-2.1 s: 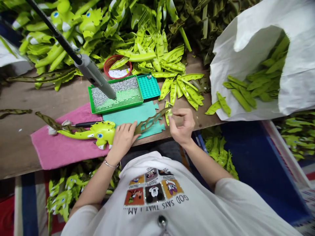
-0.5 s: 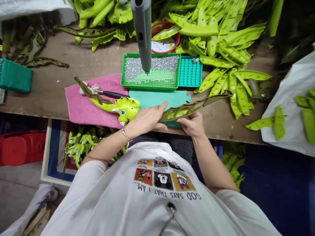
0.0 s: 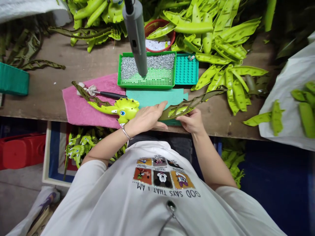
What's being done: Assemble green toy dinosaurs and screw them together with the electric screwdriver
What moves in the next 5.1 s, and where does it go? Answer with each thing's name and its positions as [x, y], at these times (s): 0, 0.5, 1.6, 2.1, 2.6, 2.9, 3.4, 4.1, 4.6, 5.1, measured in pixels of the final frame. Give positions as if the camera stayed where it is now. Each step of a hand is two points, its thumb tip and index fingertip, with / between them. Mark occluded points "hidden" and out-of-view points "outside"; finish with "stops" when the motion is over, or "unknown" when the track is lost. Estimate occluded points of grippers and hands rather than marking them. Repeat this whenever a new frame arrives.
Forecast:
green dinosaur toy with olive frame: [127, 110] [127, 108] [126, 105] [127, 105] [129, 105] [130, 105] [128, 105] [128, 101] [131, 105] [156, 112]
curved lime-green plastic shell: [179, 111] [185, 106] [179, 110] [177, 111] hidden hidden hidden hidden hidden hidden
curved lime-green plastic shell: [257, 119] [257, 119] [216, 109] [204, 121] [166, 115] [169, 115] [174, 113] [187, 105] [185, 110] [189, 113]
left hand: [165, 128]/[166, 103] [164, 116]/[162, 110] [171, 108]/[164, 114] [171, 108]/[162, 113] [174, 101]/[166, 115] [171, 118]/[165, 117] [167, 121]/[167, 114] [155, 112]/[167, 91] [158, 117]/[166, 104] [134, 113]/[135, 104]
right hand: [175, 118]/[178, 110] [188, 105]/[184, 100] [208, 118]/[207, 115] [206, 123]/[203, 117] [167, 118]/[166, 116] [168, 118]/[167, 114] [191, 108]/[190, 111] [162, 116]/[160, 109] [161, 117]/[157, 115] [182, 116]/[175, 109]

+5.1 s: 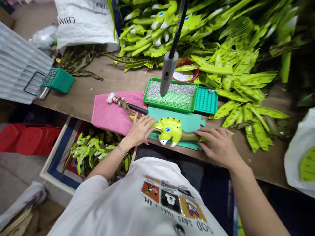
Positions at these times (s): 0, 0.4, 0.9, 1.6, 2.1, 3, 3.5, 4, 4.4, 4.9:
curved lime-green plastic shell: [204, 138] [208, 137] [223, 137] stops
handful of small silver screws: hidden hidden [182, 92] [175, 111] [168, 129] [160, 136] [151, 135] [149, 137] [141, 135] [143, 134]
left hand: [153, 127]/[155, 118] [168, 134]/[170, 117] [182, 101]/[182, 95] [169, 105]/[178, 102] [161, 123]/[171, 121] [155, 129]/[165, 125] [144, 130]/[154, 125] [144, 131]/[151, 124] [135, 130]/[141, 123] [137, 129]/[145, 121]
right hand: [199, 139]/[194, 132] [188, 96]/[183, 92] [184, 91]/[181, 91] [184, 109]/[184, 106] [181, 125]/[183, 122] [165, 135]/[164, 135] [163, 127]/[163, 125] [153, 131]/[154, 131] [151, 123]/[150, 126] [147, 132]/[147, 132]

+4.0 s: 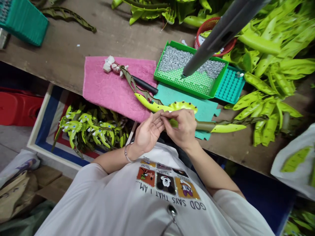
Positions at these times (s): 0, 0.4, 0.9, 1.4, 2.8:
green dinosaur toy with olive frame: [182, 108] [182, 108] [182, 108] [182, 108] [181, 117]
handful of small silver screws: [157, 123] [147, 119] [151, 119] [156, 121] hidden
left hand: [151, 114]/[160, 107] [140, 113]/[147, 104] [143, 112]/[155, 103] [162, 119]/[161, 111] [142, 96]/[139, 88]
right hand: [164, 117]/[166, 117] [161, 106]/[159, 110] [156, 117]/[158, 118] [178, 127]/[185, 126] [193, 114]/[203, 108]

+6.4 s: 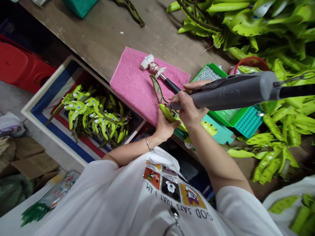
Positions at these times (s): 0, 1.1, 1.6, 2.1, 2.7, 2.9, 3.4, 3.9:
green dinosaur toy with olive frame: [203, 128] [192, 132] [193, 135] [196, 138] [197, 134] [197, 134] [205, 135] [203, 134]
curved lime-green plastic shell: [241, 153] [242, 155] [243, 154] [246, 155] [242, 156] [241, 156] [251, 158] [261, 160]
grey electric screwdriver: [229, 92] [270, 105] [255, 131] [257, 140] [258, 150] [270, 153] [313, 163] [295, 149]
left hand: [188, 119]/[170, 110] [185, 117]/[169, 110] [185, 118]/[168, 111] [186, 118]/[169, 110] [186, 117]/[169, 109] [185, 118]/[168, 108] [187, 118]/[169, 109] [176, 112]/[166, 109]
right hand: [180, 93]/[184, 88] [202, 101]/[206, 98] [204, 119]/[214, 117] unknown

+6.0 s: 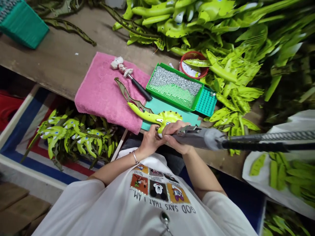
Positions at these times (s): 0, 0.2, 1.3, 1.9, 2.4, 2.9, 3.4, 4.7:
green dinosaur toy with olive frame: [168, 120] [168, 121] [157, 115] [155, 115] [155, 113] [145, 109] [142, 108] [141, 109]
curved lime-green plastic shell: hidden hidden [187, 124] hidden hidden [178, 126] [177, 126] [170, 126]
grey electric screwdriver: hidden [218, 138] [215, 79] [227, 124] [237, 104] [244, 91] [224, 84] [207, 116]
left hand: [166, 139]/[161, 130] [165, 138]/[159, 129] [161, 128]/[160, 100] [159, 127]/[162, 104] [161, 124]/[164, 103] [149, 125]/[156, 100] [167, 129]/[165, 112] [167, 126]/[165, 113]

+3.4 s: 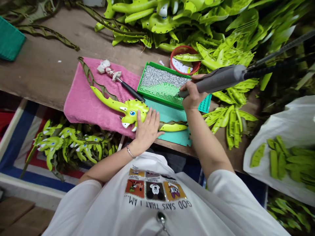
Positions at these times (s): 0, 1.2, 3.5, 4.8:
curved lime-green plastic shell: [173, 127] [166, 128] [173, 127] [175, 126]
grey electric screwdriver: [216, 81] [200, 117] [243, 93] [242, 137]
left hand: [163, 130]/[159, 113] [162, 128]/[160, 115] [165, 129]/[160, 114] [166, 129]/[175, 122]
right hand: [190, 79]/[190, 81] [165, 123]/[169, 119] [210, 84]/[208, 84] [204, 127]/[206, 127]

